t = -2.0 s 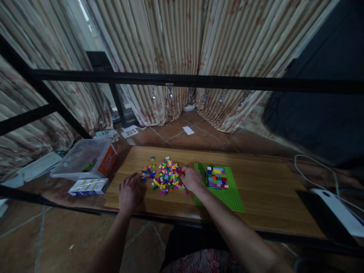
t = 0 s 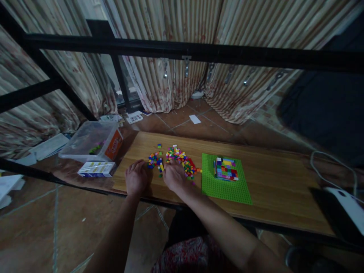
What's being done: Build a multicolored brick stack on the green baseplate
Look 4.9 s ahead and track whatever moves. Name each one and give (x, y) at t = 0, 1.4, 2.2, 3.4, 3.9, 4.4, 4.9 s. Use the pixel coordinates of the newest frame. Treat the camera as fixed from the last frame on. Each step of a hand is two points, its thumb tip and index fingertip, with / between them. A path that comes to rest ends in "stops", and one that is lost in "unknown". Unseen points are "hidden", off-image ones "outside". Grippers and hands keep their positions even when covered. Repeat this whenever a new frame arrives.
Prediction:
small dark brick: hidden hidden (238, 161) (234, 161) (230, 160) (233, 160) hidden
right hand: (164, 170)/(165, 171) (174, 174)/(172, 173) (240, 165)/(237, 161) (233, 160)/(233, 159) (232, 161)/(230, 159) (235, 161)/(232, 160) (205, 176)/(203, 174)

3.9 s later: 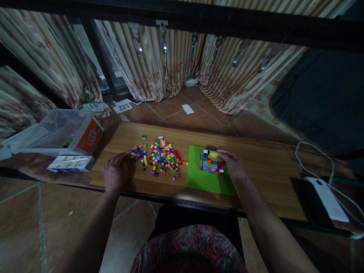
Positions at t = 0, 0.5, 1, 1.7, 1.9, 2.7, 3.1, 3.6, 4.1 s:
green brick: hidden hidden hidden hidden (153, 165) (227, 158) (224, 153) (218, 151) (218, 152)
right hand: (218, 153)/(217, 152) (222, 153)/(219, 152) (189, 170)/(187, 168) (155, 170)/(153, 170) (154, 167)/(152, 169) (227, 156)/(225, 159) (223, 154)/(222, 158) (220, 156)/(221, 152) (223, 155)/(223, 154)

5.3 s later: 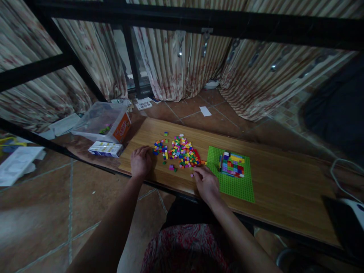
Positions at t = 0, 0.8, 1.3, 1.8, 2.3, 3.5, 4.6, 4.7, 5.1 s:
long red brick: (197, 154) (194, 150) (195, 152) (209, 153) (247, 173) (241, 167) (240, 161) stops
right hand: (196, 173)/(191, 171) (197, 154)/(195, 152) (197, 157)/(193, 153) (208, 157)/(205, 157) (249, 177)/(247, 177) (245, 170)/(240, 169) (241, 163)/(241, 164) stops

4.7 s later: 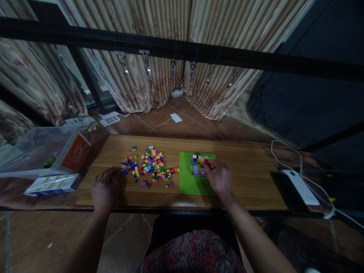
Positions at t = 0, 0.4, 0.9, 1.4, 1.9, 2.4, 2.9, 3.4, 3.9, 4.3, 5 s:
right hand: (207, 164)/(208, 164) (209, 164)/(207, 165) (205, 159)/(203, 161) (210, 165)/(210, 164) (209, 164)/(208, 163) (208, 165)/(208, 164) (210, 164)/(207, 163) (209, 164)/(205, 166) (215, 183)/(211, 178) (178, 195)/(174, 194) (167, 182)/(164, 182)

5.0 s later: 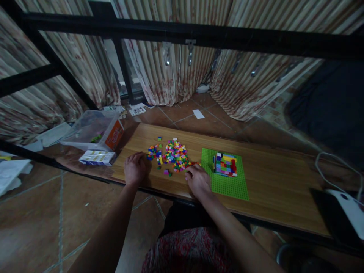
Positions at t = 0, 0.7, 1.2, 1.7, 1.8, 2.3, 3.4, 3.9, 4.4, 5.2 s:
lime green brick: (187, 171) (217, 165) (234, 157) (237, 156) (236, 155) (230, 154) hidden hidden hidden hidden
right hand: (188, 173)/(185, 173) (219, 166)/(213, 165) (232, 159)/(230, 160) (233, 158)/(235, 156) (235, 156)/(236, 156) (229, 156)/(230, 155) (235, 161)/(233, 160) (189, 166)/(185, 165) (184, 160)/(182, 158) (185, 163)/(184, 162)

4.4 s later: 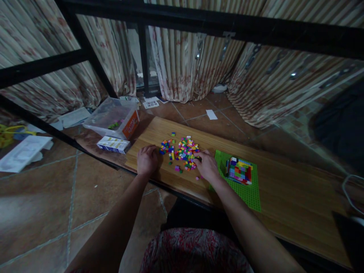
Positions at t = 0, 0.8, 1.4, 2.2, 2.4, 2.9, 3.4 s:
small yellow-green brick: hidden (198, 161) (205, 165) (207, 169) (207, 169) (209, 170) (247, 168)
right hand: (195, 159)/(193, 157) (197, 162)/(196, 161) (208, 169)/(202, 165) (210, 171)/(206, 168) (208, 172)/(206, 169) (213, 173)/(209, 171) (251, 170)/(247, 169)

